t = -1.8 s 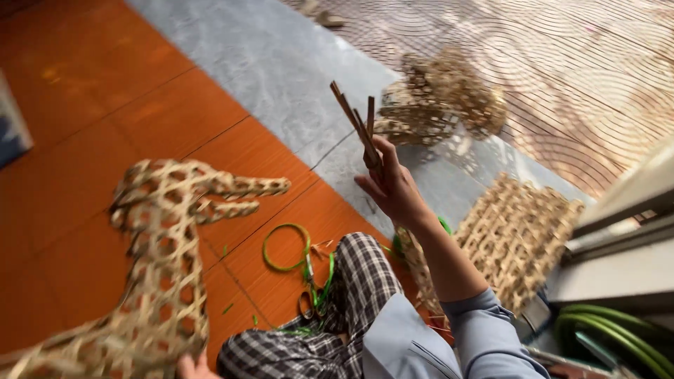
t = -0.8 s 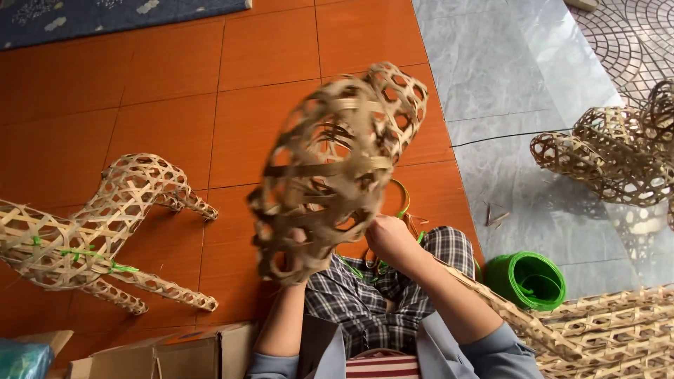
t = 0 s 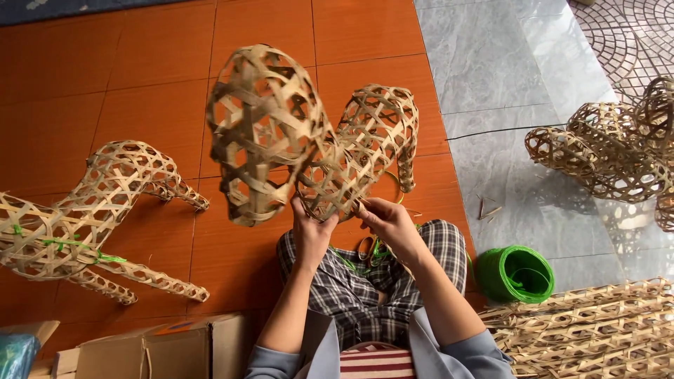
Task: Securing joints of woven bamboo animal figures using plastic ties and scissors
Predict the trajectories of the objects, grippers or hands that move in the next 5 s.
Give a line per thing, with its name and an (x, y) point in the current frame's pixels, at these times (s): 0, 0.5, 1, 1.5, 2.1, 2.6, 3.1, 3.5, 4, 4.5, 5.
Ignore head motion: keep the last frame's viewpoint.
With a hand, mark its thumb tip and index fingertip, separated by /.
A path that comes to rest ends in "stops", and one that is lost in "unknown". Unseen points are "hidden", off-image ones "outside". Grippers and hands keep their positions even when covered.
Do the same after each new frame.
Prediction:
small woven bamboo horse body: (342, 168) (349, 179) (336, 160) (337, 155) (338, 162) (340, 156) (334, 154) (342, 153) (326, 160) (272, 145) (328, 137)
long woven bamboo leg tube: (423, 263) (428, 266) (433, 255) (426, 251) (415, 245) (407, 239) (379, 243) (376, 238) (376, 221) (360, 214) (345, 230)
left hand: (340, 214)/(313, 195) (337, 212)/(315, 200) (327, 208)/(303, 193) (322, 203)/(297, 179) (327, 207)/(304, 187) (329, 207)/(308, 190) (318, 201)/(296, 176) (325, 204)/(309, 182) (331, 210)/(295, 197) (281, 199)/(257, 188) (323, 185)/(275, 167)
right hand: (357, 213)/(355, 204) (362, 217)/(372, 233) (357, 206)/(376, 212) (349, 204)/(363, 223) (347, 197)/(361, 209) (342, 188)/(352, 214) (339, 189)/(341, 226) (339, 192)/(345, 227) (343, 187)/(365, 208) (325, 201)/(335, 179) (337, 197)/(334, 194)

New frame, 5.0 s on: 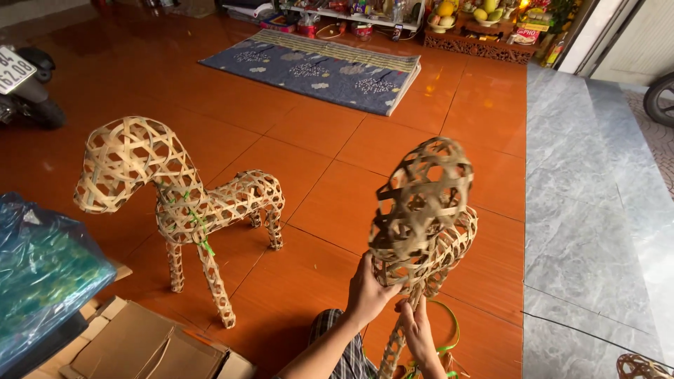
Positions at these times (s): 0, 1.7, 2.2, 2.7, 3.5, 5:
small woven bamboo horse body: (427, 247) (376, 215) (382, 217) (388, 229) (395, 228) (409, 241)
long woven bamboo leg tube: (398, 337) (420, 319) (415, 341) (414, 346) (416, 341) (424, 310)
left hand: (404, 283)/(370, 247) (319, 274)/(338, 257) (355, 261)/(346, 222) (354, 273)/(356, 240) (365, 271)/(362, 235) (410, 273)/(381, 248)
right hand: (406, 302)/(402, 297) (388, 280)/(386, 264) (389, 283)/(382, 299) (391, 287)/(383, 305) (393, 281)/(384, 293) (408, 283)/(412, 278)

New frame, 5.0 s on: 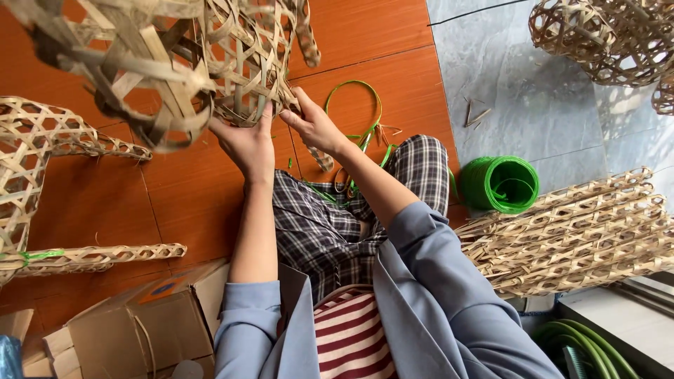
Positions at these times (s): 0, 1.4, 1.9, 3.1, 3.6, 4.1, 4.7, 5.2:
small woven bamboo horse body: (242, 53) (291, 112) (302, 108) (306, 103) stops
long woven bamboo leg tube: (309, 137) (325, 170) (337, 170) (360, 171) (360, 171) (360, 171) (342, 163) (337, 157)
green plastic tie strip: (379, 157) (379, 157) (379, 157) (517, 40) (403, 62) (331, 72) (341, 83) (350, 105)
left hand: (269, 102)/(210, 99) (268, 150)/(274, 157) (300, 133)/(292, 141) (294, 166)/(291, 160) (299, 166)/(302, 163) (304, 165)/(302, 153) (298, 152)/(292, 151) (306, 152)/(306, 147)
right hand: (278, 111)/(281, 98) (291, 164)/(297, 145) (304, 157)/(309, 140) outside outside (332, 125)/(332, 123) (302, 135)/(302, 141) (318, 137)/(315, 140)

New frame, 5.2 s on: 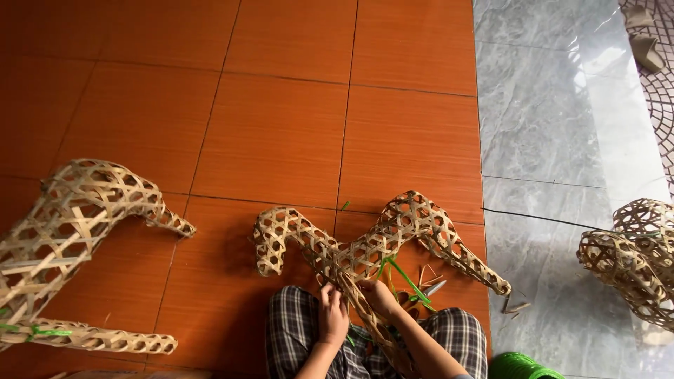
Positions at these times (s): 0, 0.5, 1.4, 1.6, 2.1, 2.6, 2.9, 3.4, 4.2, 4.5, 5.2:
long woven bamboo leg tube: (371, 321) (374, 323) (394, 338) stops
green plastic tie strip: (398, 272) (398, 271) (405, 252) (402, 254) (391, 254) (384, 265) (380, 254) (373, 250) (374, 240) (370, 245) (366, 248)
left hand: (340, 301)/(341, 296) (355, 279)/(355, 287) (345, 291)/(339, 289) (339, 286)/(343, 282) (337, 303)/(335, 307) (343, 286)/(337, 299) (349, 278)/(357, 290) (351, 286)/(356, 283) (340, 277)/(347, 270) (343, 284)/(335, 266) (342, 283)/(342, 287)
right hand: (356, 290)/(352, 290) (367, 294)/(355, 294) (354, 297)/(355, 292) (351, 283)/(347, 275) (357, 294)/(358, 280) (358, 278)/(357, 290) (344, 284)/(349, 292) (345, 285)/(345, 296) (347, 287)/(345, 279) (345, 284)/(348, 285) (341, 278)/(341, 284)

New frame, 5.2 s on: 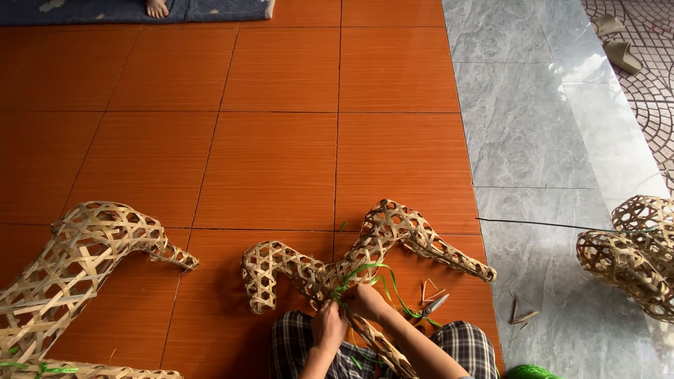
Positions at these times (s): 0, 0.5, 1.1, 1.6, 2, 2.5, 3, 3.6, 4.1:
green plastic tie strip: (363, 268) (356, 278) (385, 287) (382, 280) (435, 283) (400, 292) (394, 297) (379, 274) (372, 285)
gold-handled scissors: (425, 313) (425, 313) (426, 312) (429, 297) (454, 345) (448, 328) (417, 315) (365, 312) (368, 337)
left hand: (342, 305)/(343, 310) (347, 306)/(339, 293) (345, 300)/(343, 296) (343, 300)/(343, 302) (345, 296)/(343, 301) (341, 301)/(339, 301) (340, 300)/(337, 292) (342, 289)/(342, 297) (359, 302)/(361, 315)
right hand: (340, 300)/(341, 306) (342, 302)/(345, 301) (402, 328)/(405, 330) (415, 301)/(424, 308) (453, 345)/(452, 347) (455, 326)/(439, 327) (401, 334)/(418, 304) (374, 323)/(371, 315) (360, 331)/(363, 325)

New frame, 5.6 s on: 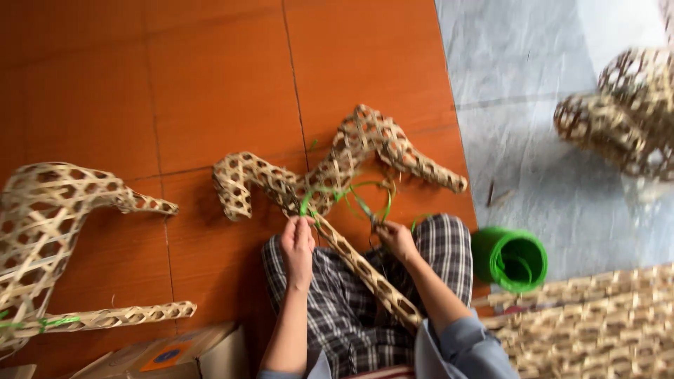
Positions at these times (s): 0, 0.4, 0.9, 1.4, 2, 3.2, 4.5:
small woven bamboo horse body: (326, 181) (326, 181) (326, 181) (326, 181) (321, 184) (389, 189) (389, 186)
long woven bamboo leg tube: (366, 274) (366, 274) (366, 274) (366, 274) (366, 274) (362, 275) (356, 260)
green plastic tie strip: (342, 192) (341, 214) (435, 216) (433, 249) (452, 204) (469, 267) (454, 268)
gold-handled scissors: (375, 221) (375, 226) (396, 203) (396, 203) (396, 203) (396, 203) hidden
left hand: (302, 220)/(315, 224) (309, 247)/(320, 255) (293, 266)/(304, 265) (379, 284)/(376, 291) (309, 203)/(304, 213) (362, 237)/(348, 239) (363, 184)/(367, 177)
right hand: (374, 230)/(375, 224) (377, 233)/(375, 234) (591, 217)/(587, 209) (372, 286)/(360, 262) (417, 243)/(418, 249) (379, 249)/(377, 219) (377, 233)/(370, 215)

